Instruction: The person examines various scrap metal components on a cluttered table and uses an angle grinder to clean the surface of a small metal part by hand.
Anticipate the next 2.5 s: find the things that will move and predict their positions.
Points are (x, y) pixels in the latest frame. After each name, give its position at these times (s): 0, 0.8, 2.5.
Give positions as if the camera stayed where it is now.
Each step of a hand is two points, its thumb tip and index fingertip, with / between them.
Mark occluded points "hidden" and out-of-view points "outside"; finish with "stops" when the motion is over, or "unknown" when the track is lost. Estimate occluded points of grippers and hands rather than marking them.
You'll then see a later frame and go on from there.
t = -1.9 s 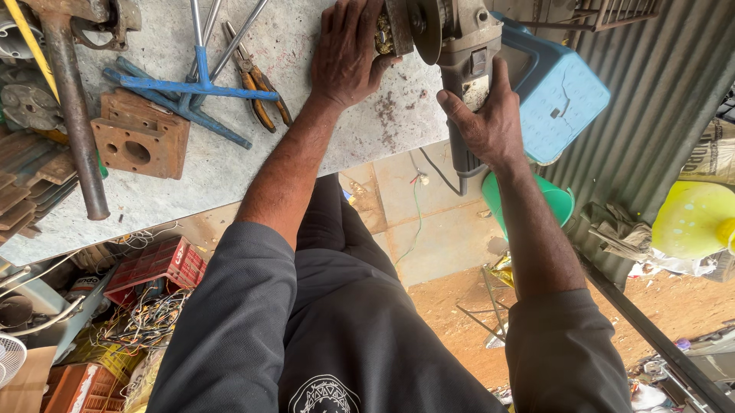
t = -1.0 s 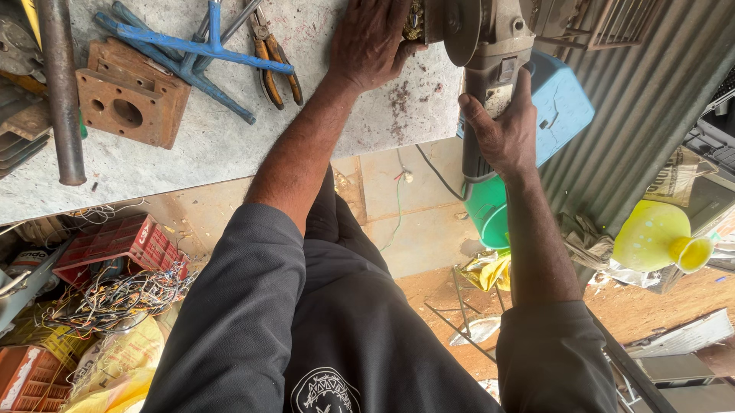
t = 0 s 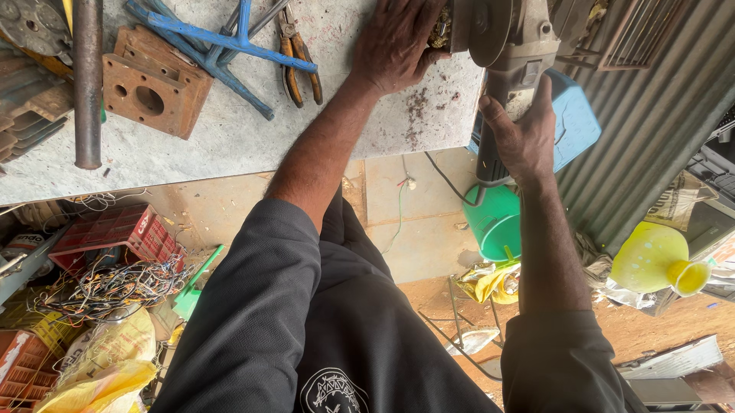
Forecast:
angle grinder: (513, 71) (510, 90) (502, 110)
small metal motor stator with windings: (451, 25) (452, 31) (440, 58)
left hand: (448, 53)/outside (448, 53)/outside (425, 79)/(432, 24)
right hand: (480, 98)/(516, 72) (477, 118)/(510, 87) (470, 132)/(501, 114)

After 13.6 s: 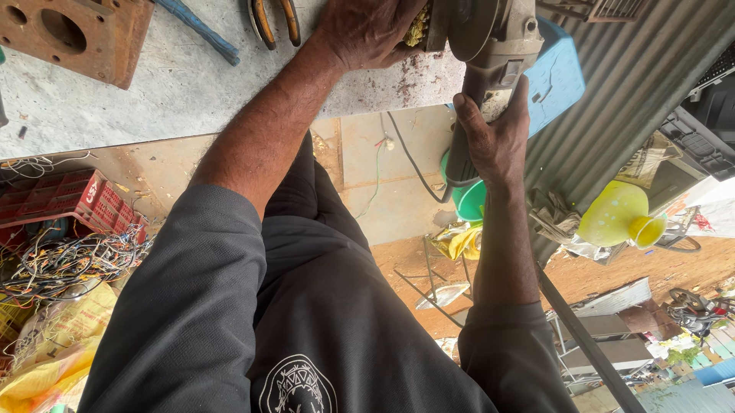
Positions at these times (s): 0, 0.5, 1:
angle grinder: (496, 69) (492, 101) (537, 149)
right hand: (457, 98)/(492, 69) (460, 126)/(494, 98) (512, 171)/(526, 148)

